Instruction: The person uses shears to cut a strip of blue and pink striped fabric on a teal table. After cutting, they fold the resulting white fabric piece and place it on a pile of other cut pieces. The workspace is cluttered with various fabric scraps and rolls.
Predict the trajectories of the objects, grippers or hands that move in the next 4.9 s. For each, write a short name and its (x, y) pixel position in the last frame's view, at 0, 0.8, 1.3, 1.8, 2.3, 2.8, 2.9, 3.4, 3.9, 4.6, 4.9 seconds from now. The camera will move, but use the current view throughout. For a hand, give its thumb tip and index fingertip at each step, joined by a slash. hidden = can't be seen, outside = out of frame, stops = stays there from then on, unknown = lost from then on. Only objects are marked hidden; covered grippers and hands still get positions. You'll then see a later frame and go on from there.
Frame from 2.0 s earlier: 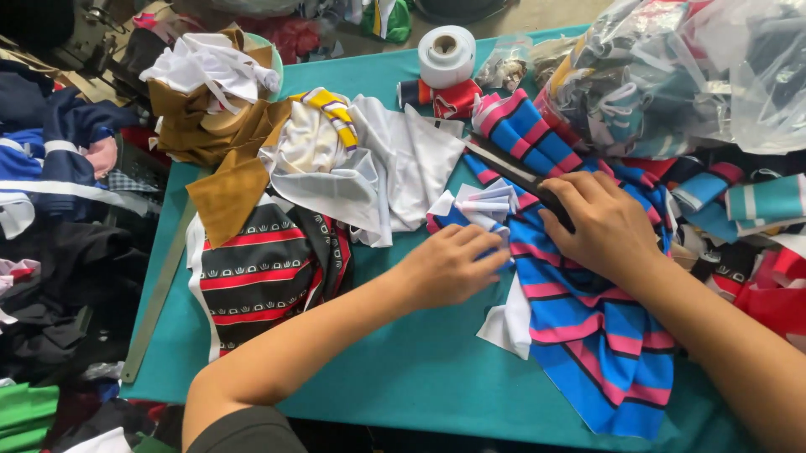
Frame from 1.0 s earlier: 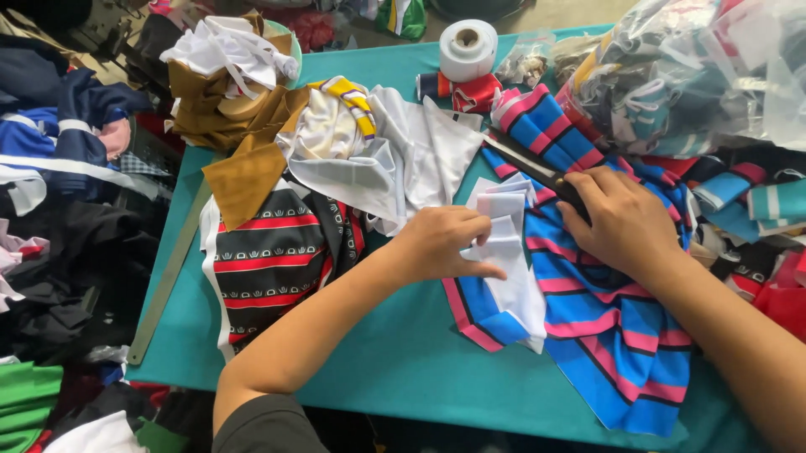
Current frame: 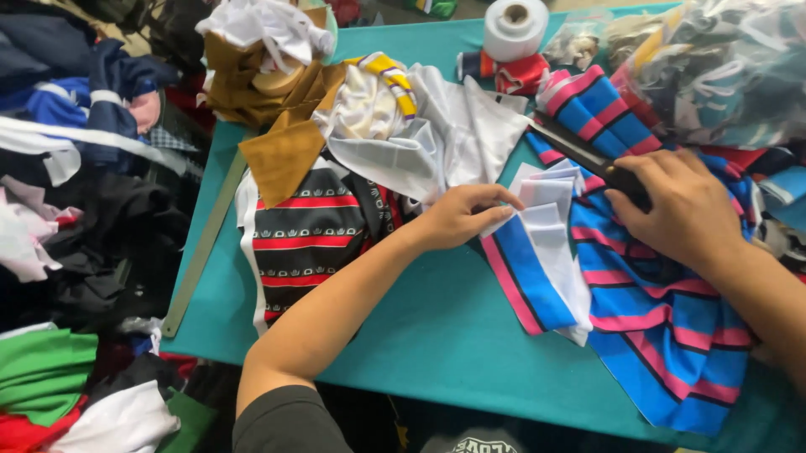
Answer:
blue and pink striped fabric strip with white backing: (539, 254) (542, 249) (556, 252) (559, 248) (553, 248) stops
left hand: (510, 213)/(522, 213) (532, 188)/(533, 194) (532, 179)/(529, 173) (513, 170)/(517, 147) (527, 214)/(546, 212) (533, 213)/(548, 204) (540, 217)/(550, 209) (552, 217)/(558, 217) (553, 222)/(560, 222) (551, 239)/(562, 201) (548, 237)/(560, 202)
right hand: (612, 195)/(621, 165) (548, 277)/(540, 277) (588, 274)/(588, 267) (560, 256)/(574, 272) (570, 249)/(552, 218) (560, 250)/(549, 215) (563, 250)/(550, 219) (562, 260)/(539, 238) (552, 285)/(557, 289) (548, 275)/(548, 281) (546, 280)/(544, 284)

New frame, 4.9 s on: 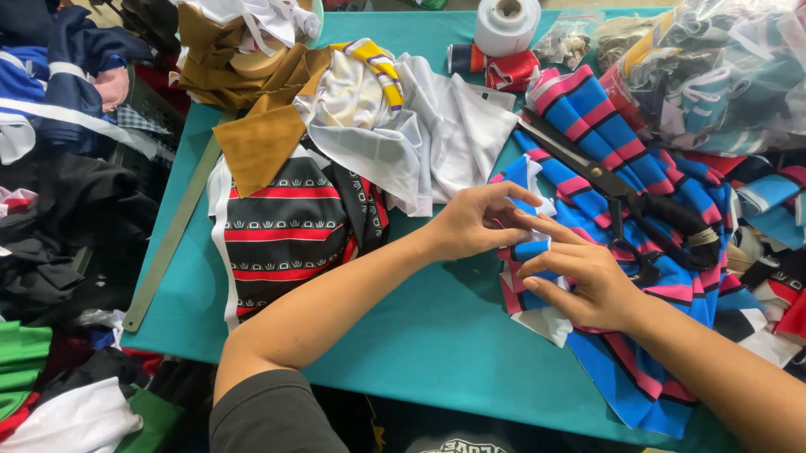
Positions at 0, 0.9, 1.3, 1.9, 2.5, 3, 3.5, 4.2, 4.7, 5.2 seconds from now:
left hand: (529, 235)/(542, 199) (543, 239)/(542, 211) (526, 216)/(525, 208) (526, 212)/(529, 205) (528, 215)/(533, 208) (534, 236)/(542, 221) (533, 233)/(539, 217) (531, 220)/(542, 210) (531, 226)/(543, 215) (540, 240)/(550, 219)
right hand: (525, 279)/(522, 283) (534, 235)/(530, 226) (550, 221)/(549, 200) (542, 243)/(542, 198) (544, 223)/(541, 190) (542, 234)/(544, 204) (545, 230)/(547, 209) (544, 227)/(547, 212) stops

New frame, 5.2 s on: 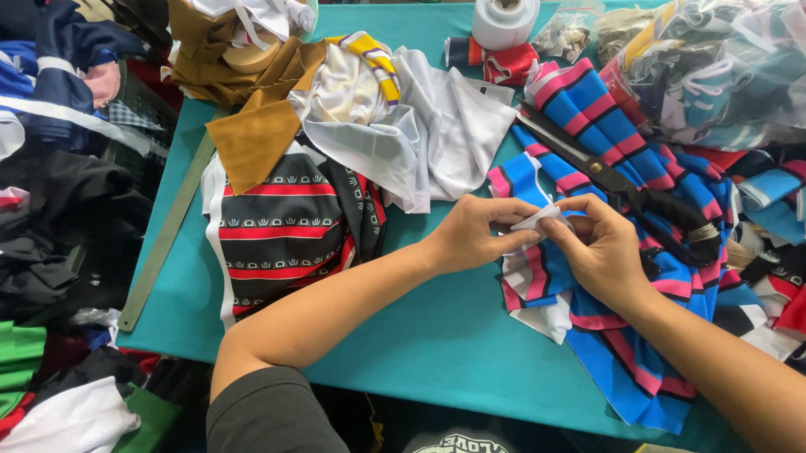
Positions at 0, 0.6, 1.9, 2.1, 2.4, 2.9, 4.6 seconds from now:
blue and pink striped fabric strip with white backing: (531, 242) (531, 241) (536, 252) (538, 254) (531, 252) (503, 256) (519, 252)
left hand: (538, 236)/(548, 215) (529, 227)/(547, 216) (538, 227)/(544, 226) (535, 226)/(545, 229) (518, 232)/(523, 229) (456, 250)/(458, 240) (508, 238)/(498, 237)
right hand: (539, 220)/(544, 207) (546, 215)/(551, 209) (541, 226)/(549, 223) (545, 232)/(551, 226) (543, 268)/(546, 206) (525, 256)/(534, 232) unknown

